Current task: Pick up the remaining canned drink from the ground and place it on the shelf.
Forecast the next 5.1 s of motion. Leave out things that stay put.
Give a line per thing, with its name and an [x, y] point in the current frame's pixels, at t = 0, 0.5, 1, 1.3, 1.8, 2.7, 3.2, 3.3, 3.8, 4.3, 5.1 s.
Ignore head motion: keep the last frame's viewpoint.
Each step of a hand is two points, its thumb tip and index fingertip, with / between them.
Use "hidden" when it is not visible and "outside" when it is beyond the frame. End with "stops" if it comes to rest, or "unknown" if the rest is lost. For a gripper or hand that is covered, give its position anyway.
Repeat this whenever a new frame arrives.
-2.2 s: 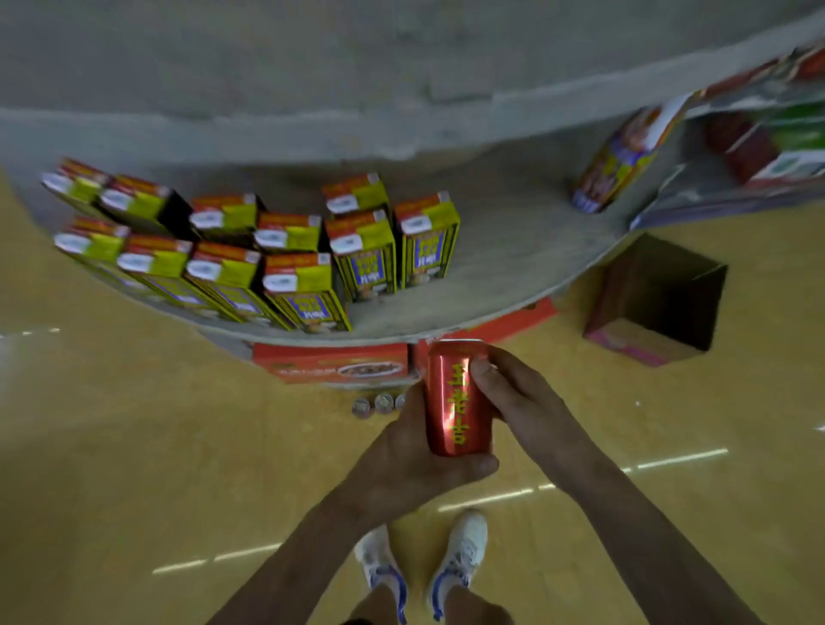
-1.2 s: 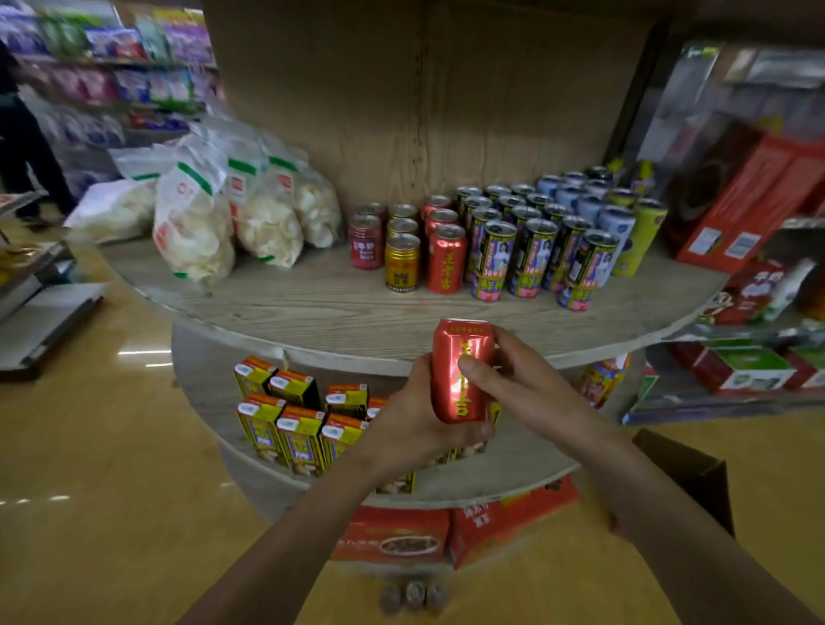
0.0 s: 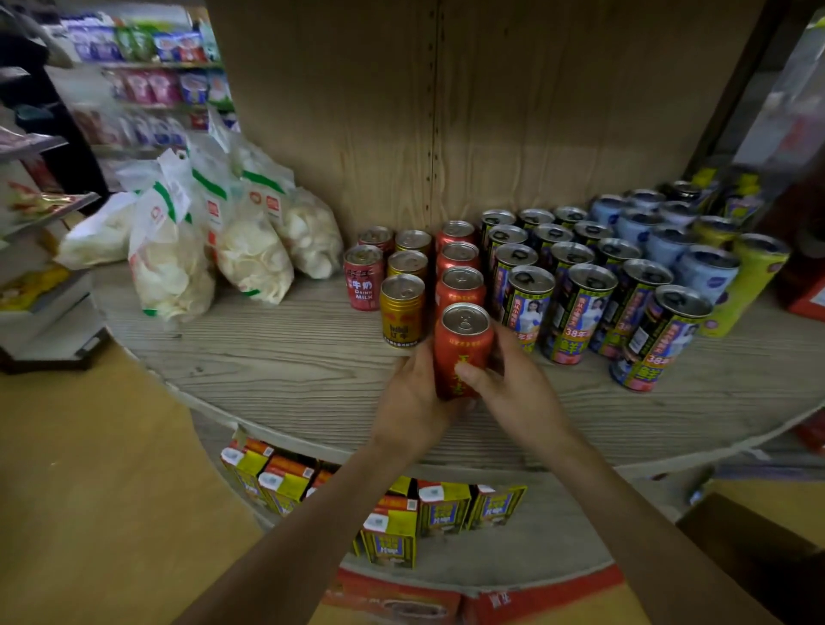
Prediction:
left hand: [472, 400]/[438, 340] [474, 393]/[439, 333] [431, 446]/[424, 392] [414, 557]/[409, 510] outside outside outside outside outside outside outside
right hand: [453, 365]/[470, 315] [453, 357]/[471, 318] [477, 448]/[477, 403] [449, 603]/[453, 556] outside outside outside outside outside outside outside

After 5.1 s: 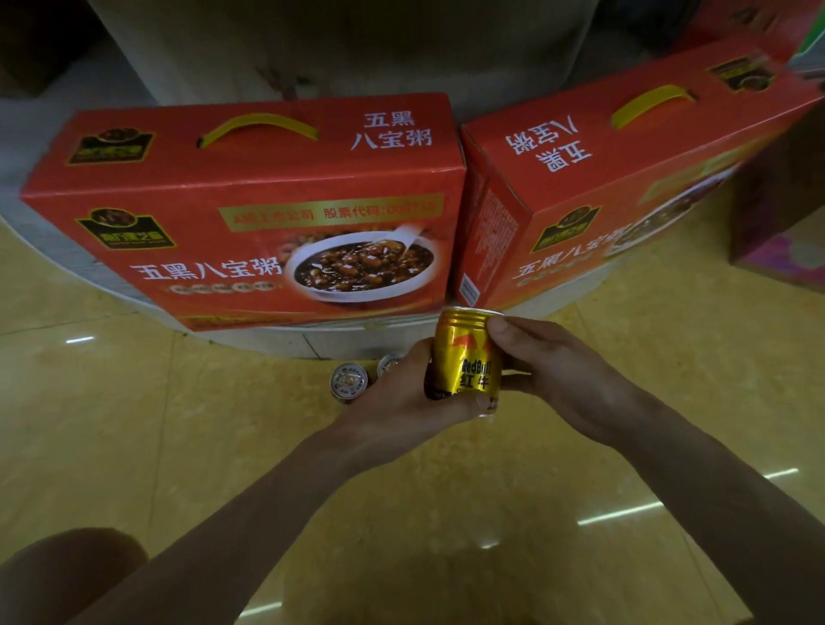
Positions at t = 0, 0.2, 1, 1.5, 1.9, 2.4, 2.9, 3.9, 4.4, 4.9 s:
left hand: [497, 398]/[468, 344] [500, 403]/[474, 348] [522, 421]/[458, 379] unknown
right hand: [492, 320]/[463, 325] [489, 318]/[470, 328] [475, 346]/[451, 350] unknown

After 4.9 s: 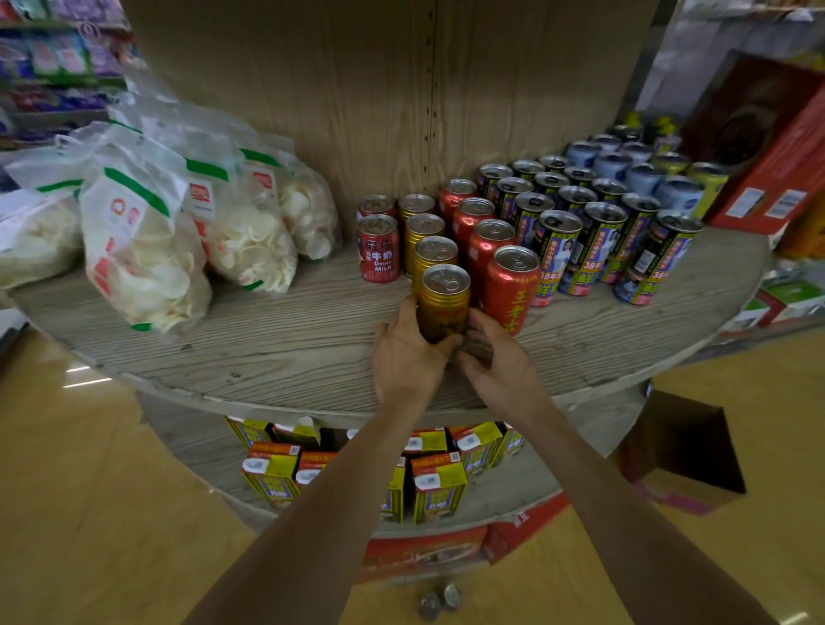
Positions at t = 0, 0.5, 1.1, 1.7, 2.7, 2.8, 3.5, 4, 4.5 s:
left hand: [459, 333]/[420, 298] [457, 357]/[420, 297] [516, 597]/[488, 544] outside [440, 624]/[431, 588] [439, 620]/[430, 583] [459, 618]/[451, 574] [458, 615]/[458, 586] [458, 605]/[448, 581]
right hand: [457, 354]/[465, 309] [472, 377]/[473, 332] [537, 586]/[514, 531] outside/[513, 615] outside/[455, 581] [457, 619]/[449, 578] [459, 602]/[449, 568] [454, 602]/[444, 573] [438, 590]/[442, 566]

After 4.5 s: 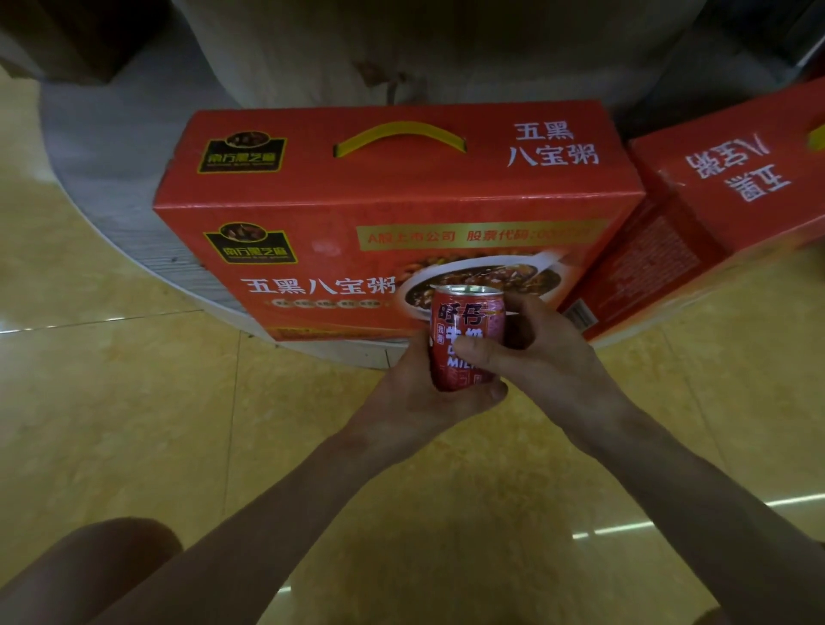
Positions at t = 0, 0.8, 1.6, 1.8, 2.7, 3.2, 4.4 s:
red milk can with blue-hat cartoon: [465, 338] [471, 422] hidden hidden hidden hidden hidden
left hand: [505, 390]/[480, 340] [540, 513]/[454, 438] unknown
right hand: [451, 343]/[470, 302] [479, 429]/[466, 399] unknown

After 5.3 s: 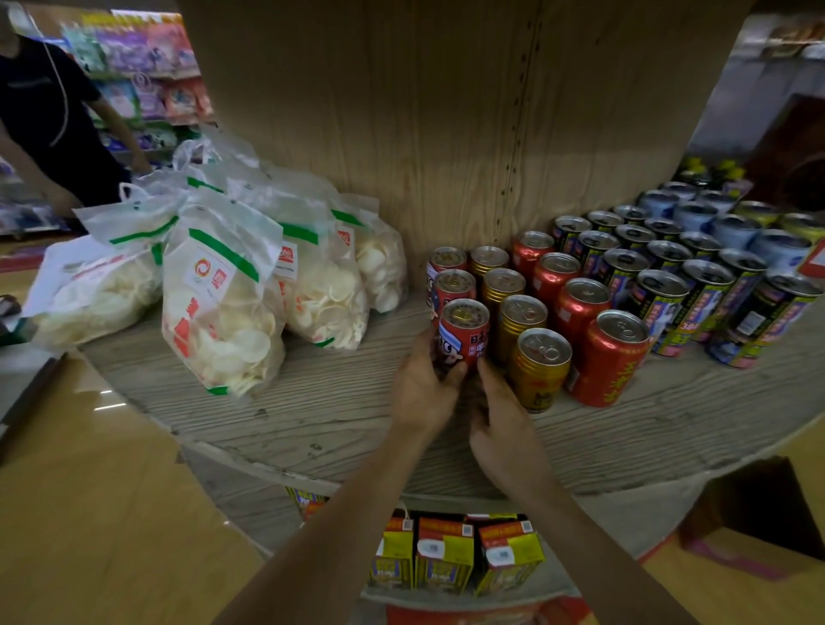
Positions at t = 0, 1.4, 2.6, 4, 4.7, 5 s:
left hand: [464, 363]/[442, 327] [488, 413]/[466, 384] outside outside outside outside
right hand: [472, 408]/[481, 349] [500, 468]/[483, 447] outside outside outside outside

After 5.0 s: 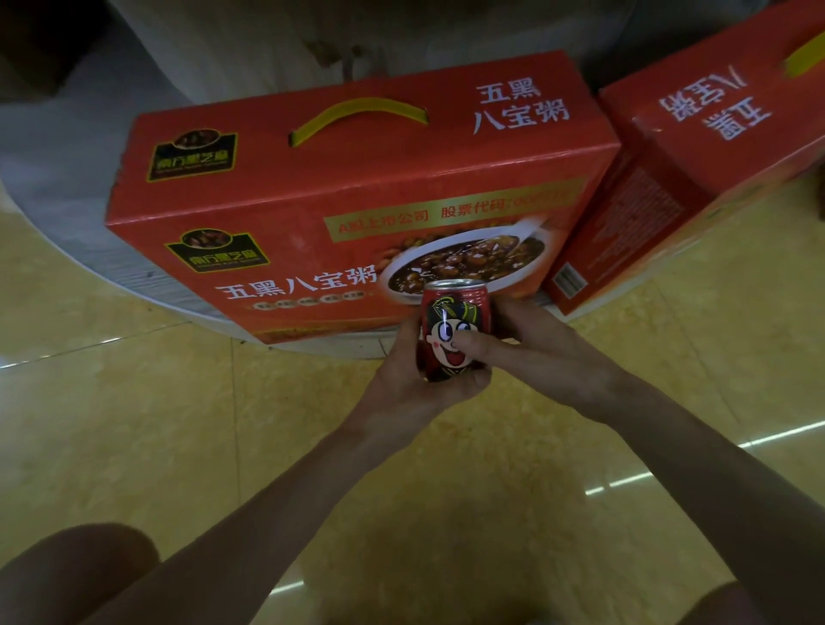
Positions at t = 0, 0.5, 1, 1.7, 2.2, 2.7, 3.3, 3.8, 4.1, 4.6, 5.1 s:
red milk can with green-hat cartoon: [455, 330] [449, 321] [436, 327] [446, 375] hidden hidden hidden hidden hidden hidden hidden
left hand: [483, 375]/[459, 314] [483, 376]/[459, 312] [466, 373]/[457, 322] [502, 450]/[491, 388] unknown
right hand: [450, 334]/[446, 305] [440, 332]/[433, 307] [440, 333]/[430, 309] [444, 389]/[442, 347] unknown

